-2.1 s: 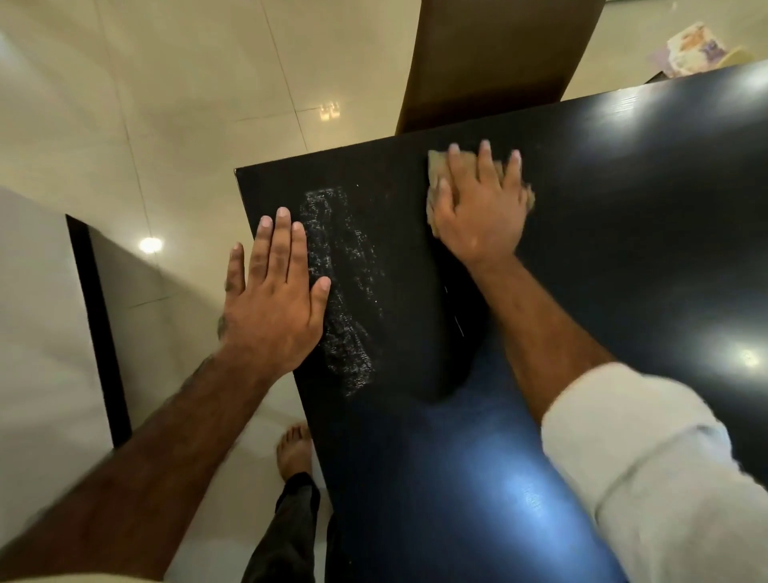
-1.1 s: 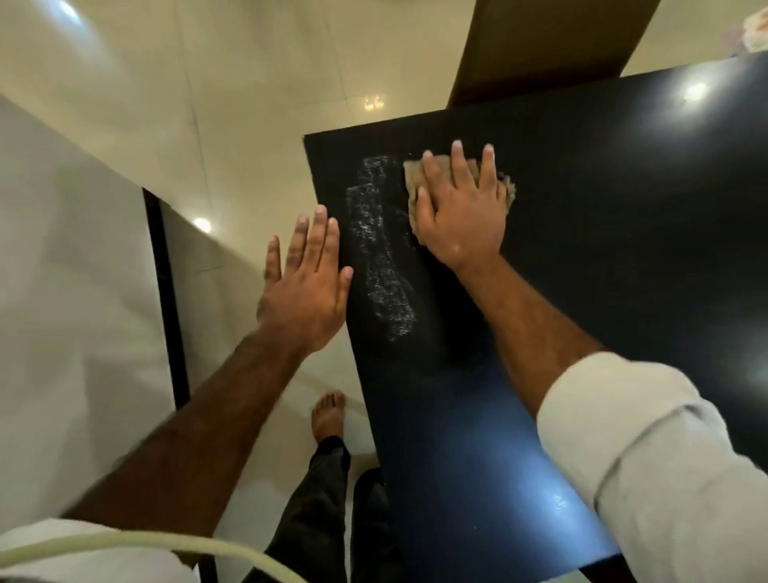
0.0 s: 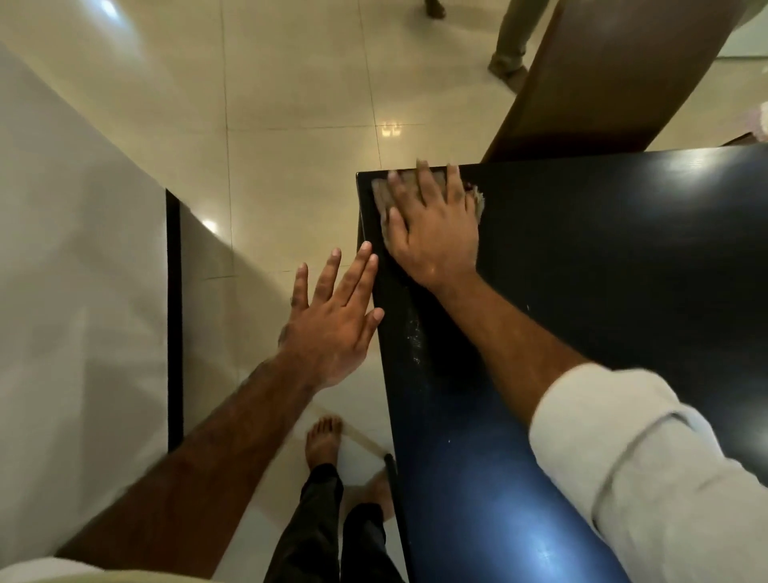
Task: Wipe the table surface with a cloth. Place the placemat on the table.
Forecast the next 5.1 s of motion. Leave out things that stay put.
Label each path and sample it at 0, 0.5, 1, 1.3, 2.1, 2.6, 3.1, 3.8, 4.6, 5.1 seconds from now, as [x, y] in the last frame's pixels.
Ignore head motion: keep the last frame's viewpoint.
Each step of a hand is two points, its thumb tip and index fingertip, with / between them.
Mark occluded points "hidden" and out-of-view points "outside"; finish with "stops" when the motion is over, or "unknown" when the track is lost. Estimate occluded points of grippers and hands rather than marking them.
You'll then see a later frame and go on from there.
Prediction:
brown cleaning cloth: [426, 202] [393, 172] [419, 348] [436, 478] outside outside outside outside outside outside
left hand: [376, 304]/[367, 255] [374, 300]/[364, 251] [368, 304]/[364, 254] [390, 326]/[375, 272] outside outside outside outside outside outside
right hand: [391, 211]/[397, 171] [359, 177]/[362, 141] [384, 361]/[390, 316] [397, 489]/[407, 432] outside outside outside outside outside outside

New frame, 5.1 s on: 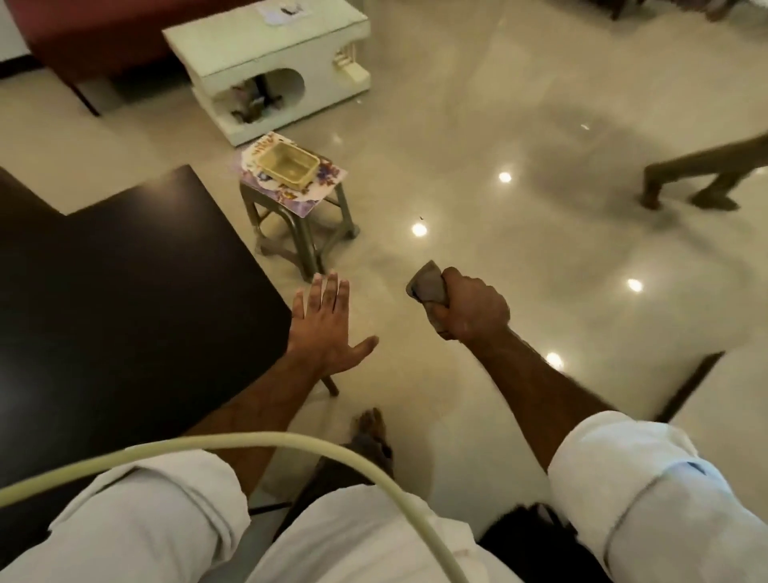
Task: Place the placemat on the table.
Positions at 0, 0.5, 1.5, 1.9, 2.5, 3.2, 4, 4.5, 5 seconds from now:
brown cleaning cloth: [427, 288] [370, 149] [275, 113] [276, 152] [280, 147] [275, 157] [274, 156] hidden hidden
purple floral placemat: [292, 175] [292, 175] [292, 175] [292, 175] [292, 175] [283, 179] [317, 103] [294, 127] [243, 95]
purple floral placemat: hidden hidden hidden hidden hidden hidden [310, 142] [272, 141] [235, 97]
left hand: [377, 335]/[340, 278] [346, 185]/[302, 151] [275, 121]/[276, 124] [277, 160]/[273, 168] [274, 163]/[263, 174] [271, 180]/[272, 184] [271, 176]/[270, 181] [241, 132]/[261, 135] [216, 86]/[215, 90]
right hand: [434, 296]/[450, 287] [372, 153]/[382, 137] [283, 112]/[278, 116] [282, 146]/[280, 146] [280, 129]/[284, 128] [286, 145]/[287, 143] [305, 78]/[303, 78] [292, 84]/[286, 80] [243, 30]/[245, 36]

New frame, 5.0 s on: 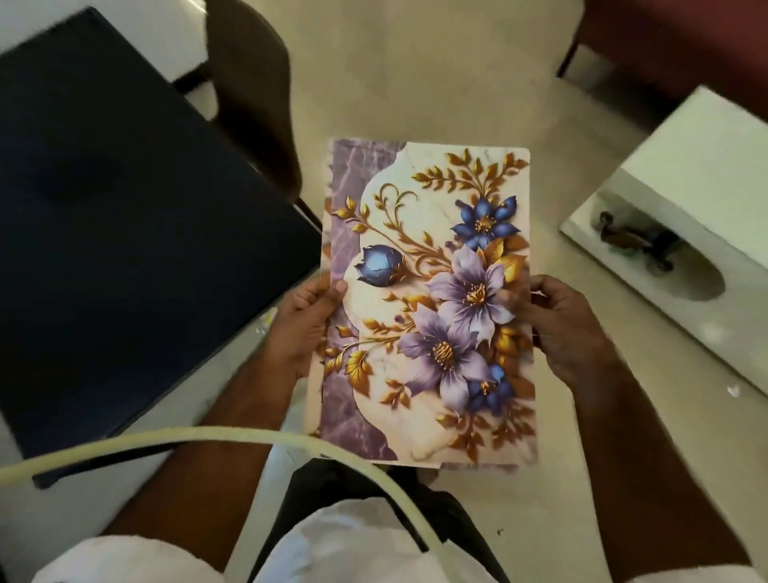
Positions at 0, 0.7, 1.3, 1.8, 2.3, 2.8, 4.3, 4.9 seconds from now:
purple floral placemat: [430, 303] [153, 254] [70, 206] [118, 127] [146, 117] [158, 140] [146, 150] [151, 147]
purple floral placemat: [322, 331] outside outside outside outside outside outside outside
left hand: [345, 290]/[356, 285] outside/[27, 300] outside outside outside outside [83, 170]/[74, 170] [84, 166]/[75, 166]
right hand: [501, 296]/[507, 294] [230, 231]/[231, 225] [127, 177]/[130, 172] [137, 111]/[144, 110] [149, 93]/[167, 99] [164, 114]/[178, 106] [168, 108]/[175, 103] [170, 105]/[182, 102]

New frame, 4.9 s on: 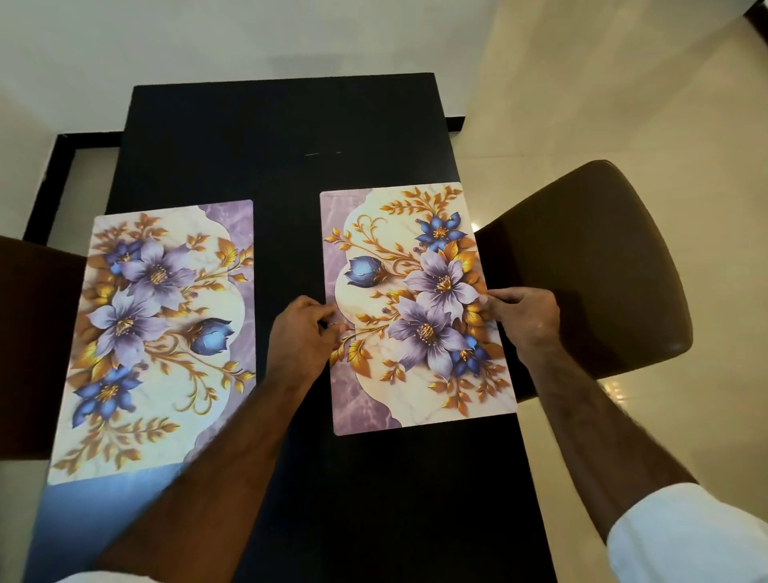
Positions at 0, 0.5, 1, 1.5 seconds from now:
purple floral placemat: [412, 303] [426, 294] stops
purple floral placemat: [163, 334] [171, 331] [138, 334] [140, 334]
left hand: [341, 320]/[329, 303] [58, 345]/[33, 336] [51, 350]/[51, 339] [56, 350]/[53, 338]
right hand: [481, 301]/[491, 295] [255, 330]/[270, 315] [222, 338]/[248, 328] [224, 340]/[254, 321]

